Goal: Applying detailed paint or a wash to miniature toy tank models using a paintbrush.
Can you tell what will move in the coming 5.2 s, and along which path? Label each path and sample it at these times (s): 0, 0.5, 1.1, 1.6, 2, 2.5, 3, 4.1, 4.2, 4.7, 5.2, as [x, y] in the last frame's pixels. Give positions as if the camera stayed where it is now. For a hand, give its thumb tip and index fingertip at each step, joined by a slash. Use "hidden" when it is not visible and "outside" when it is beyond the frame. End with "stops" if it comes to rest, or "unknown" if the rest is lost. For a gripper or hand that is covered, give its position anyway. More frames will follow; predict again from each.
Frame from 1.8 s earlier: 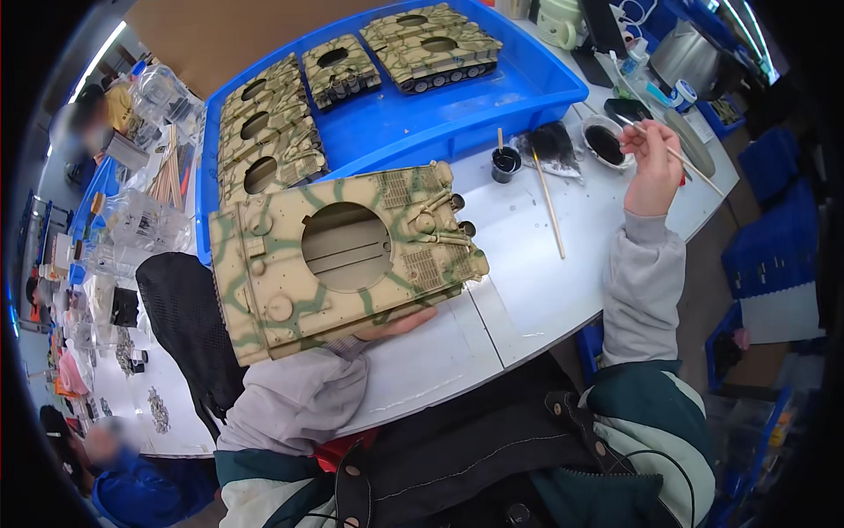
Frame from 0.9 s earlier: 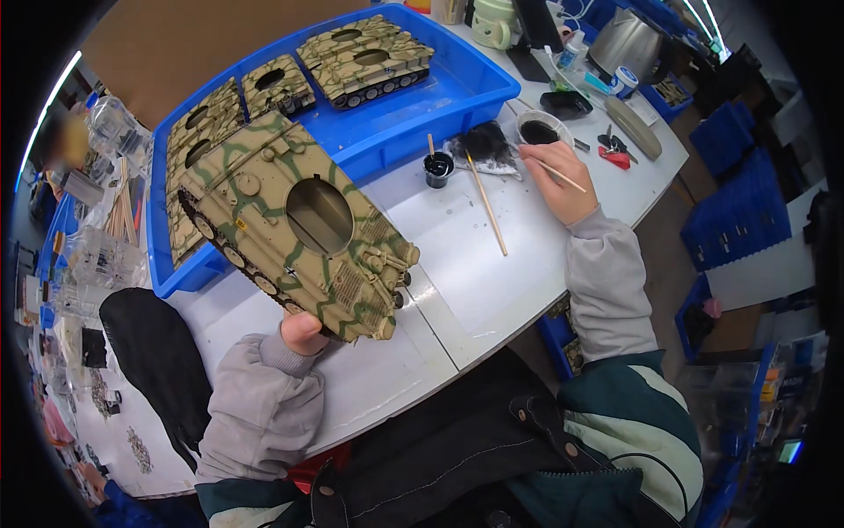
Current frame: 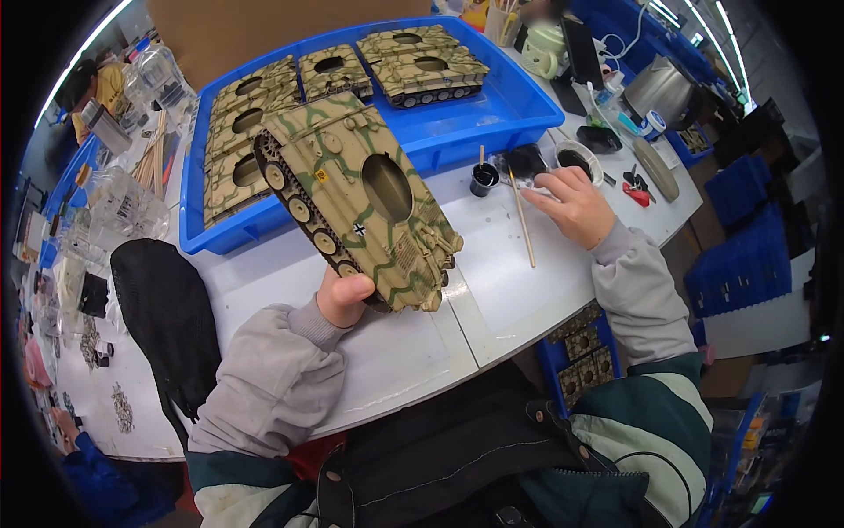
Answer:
camouflage model tank hull: [363, 205] [357, 202] [340, 208] [328, 200] [320, 211] [328, 213] hidden hidden hidden hidden [355, 192]
wooden paintbrush with gold ferrule: [522, 218] [586, 154] [548, 142] [548, 138] [539, 138] [536, 140] [556, 135] [526, 231] stops
left hand: [360, 279]/[390, 225] [351, 273]/[389, 219] [300, 318]/[355, 255] [277, 322]/[330, 267] [288, 316]/[341, 262] [293, 307]/[344, 264] unknown
right hand: [552, 204]/[531, 193] [548, 147]/[541, 139] [506, 148]/[512, 159] [510, 148]/[516, 158] [497, 155]/[509, 166] [495, 157]/[505, 168] [522, 137]/[524, 149] [474, 230]/[481, 228] [471, 229]/[480, 228] [473, 234]/[484, 238] [472, 229]/[482, 230]

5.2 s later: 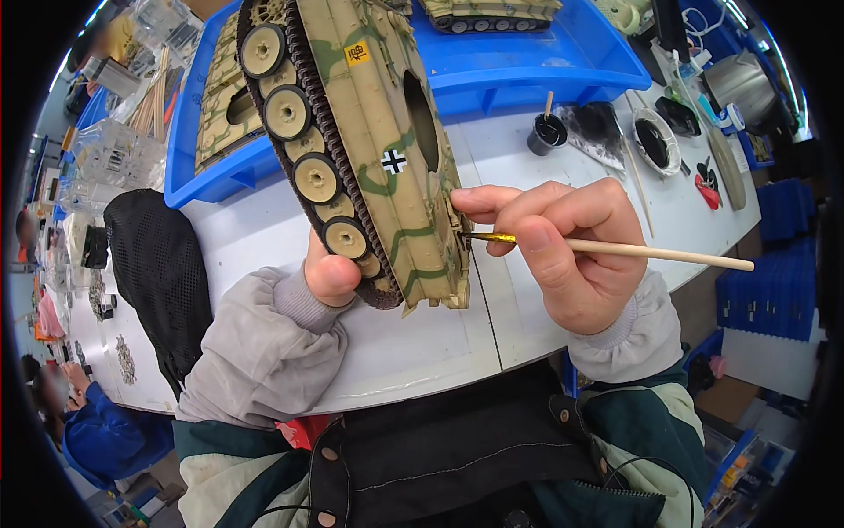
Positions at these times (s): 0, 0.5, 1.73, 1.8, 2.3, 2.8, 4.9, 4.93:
wooden paintbrush with gold ferrule: [609, 248] [609, 252] [612, 257] [613, 257] [613, 260] [613, 259] [623, 112] [623, 112]
right hand: [531, 222]/[546, 225] [525, 232]/[539, 239] [513, 228]/[529, 231] [511, 230]/[527, 232] [508, 235]/[527, 242] [509, 237]/[528, 244] [571, 108]/[580, 127] [571, 107]/[580, 127]

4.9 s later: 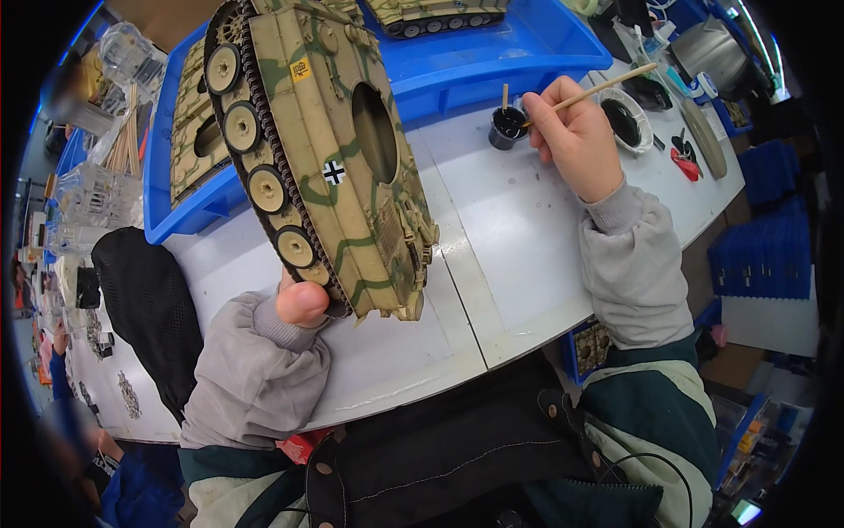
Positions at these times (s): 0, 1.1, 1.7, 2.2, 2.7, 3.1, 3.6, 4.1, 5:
wooden paintbrush with gold ferrule: [584, 95] [568, 223] [570, 228] [575, 232] [574, 235] [576, 232] stops
left hand: [275, 305]/[338, 202] [335, 280]/[364, 183] [319, 279]/[362, 187] [320, 279]/[362, 185] [324, 280]/[356, 182] unknown
right hand: [530, 98]/[542, 117] [490, 219]/[499, 222] [483, 231]/[495, 238] [478, 233]/[491, 235] [477, 239]/[494, 241] [474, 241]/[495, 242] [476, 240]/[497, 242] [479, 235]/[500, 241] [489, 235]/[501, 237]

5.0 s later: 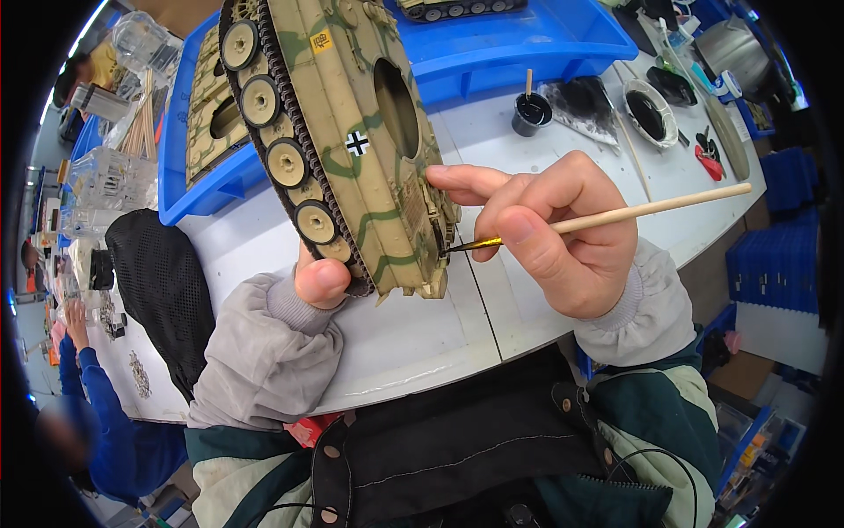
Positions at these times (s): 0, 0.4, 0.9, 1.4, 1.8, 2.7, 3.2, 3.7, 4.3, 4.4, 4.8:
wooden paintbrush with gold ferrule: [600, 219] [601, 214] [599, 212] [599, 211] [605, 240] [604, 260] [604, 261] [602, 262] [603, 278] [600, 284] [599, 284]
right hand: [508, 224]/[520, 227] [506, 221]/[518, 225] [510, 216]/[521, 220] [513, 212]/[521, 217] [509, 224]/[517, 214] [476, 239]/[503, 230] [474, 239]/[501, 231] [473, 239]/[500, 231] [498, 260]/[512, 245] [507, 265]/[512, 258] [504, 263]/[511, 259]

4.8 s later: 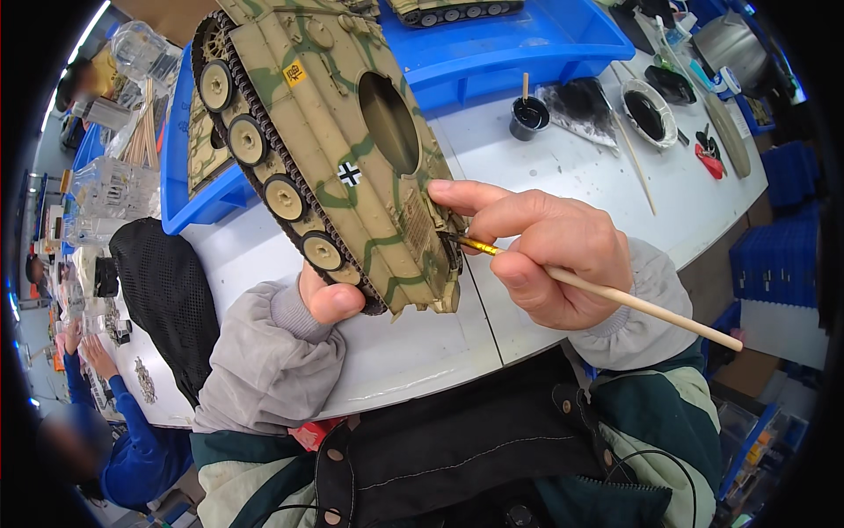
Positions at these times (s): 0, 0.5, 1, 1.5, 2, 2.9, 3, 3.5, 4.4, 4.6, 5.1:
camouflage model tank hull: hidden hidden hidden hidden [312, 228] [364, 253] [367, 251] [375, 251] [399, 272] stops
wooden paintbrush with gold ferrule: [597, 289] [600, 290] [601, 288] [620, 203] [641, 81] [597, 76] [597, 77] [601, 77] [652, 191] [654, 198] [648, 202]
right hand: [503, 270]/[512, 265] [505, 267]/[514, 265] [509, 260]/[515, 263] [560, 183]/[559, 176] [585, 62]/[580, 67] [545, 87]/[560, 110] [545, 89]/[560, 110] [549, 88]/[562, 107] [573, 175]/[587, 171] [565, 183]/[585, 177] [554, 188]/[576, 182]

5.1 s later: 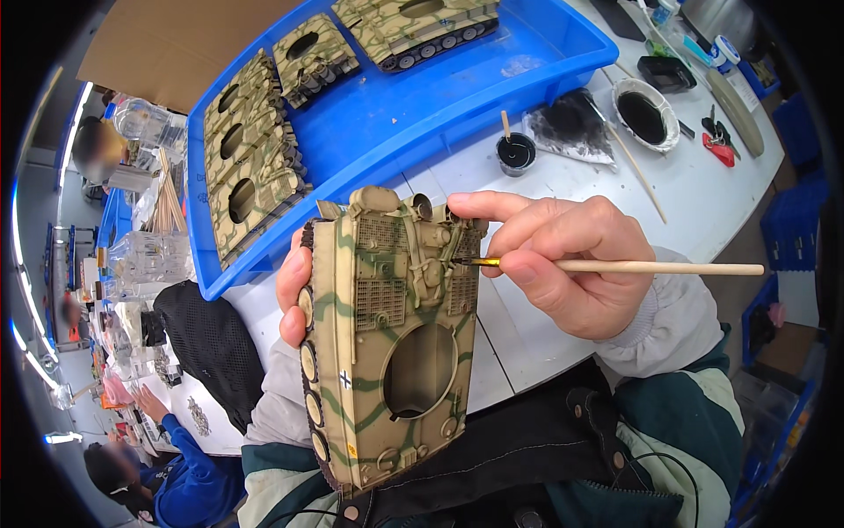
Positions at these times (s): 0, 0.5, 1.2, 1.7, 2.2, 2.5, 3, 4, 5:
wooden paintbrush with gold ferrule: [609, 267] [619, 257] [612, 256] [612, 258] [613, 260] [611, 260] [614, 260] [619, 253] [621, 253]
left hand: [280, 306]/[303, 303] [272, 323]/[295, 277] [262, 298]/[318, 249] [254, 304]/[316, 232] [253, 303]/[322, 240] [252, 297]/[324, 225] [252, 310]/[291, 237] [251, 302]/[299, 223] [275, 302]/[300, 252]
right hand: [508, 268]/[530, 258] [513, 248]/[531, 245] [518, 260]/[535, 251] unknown

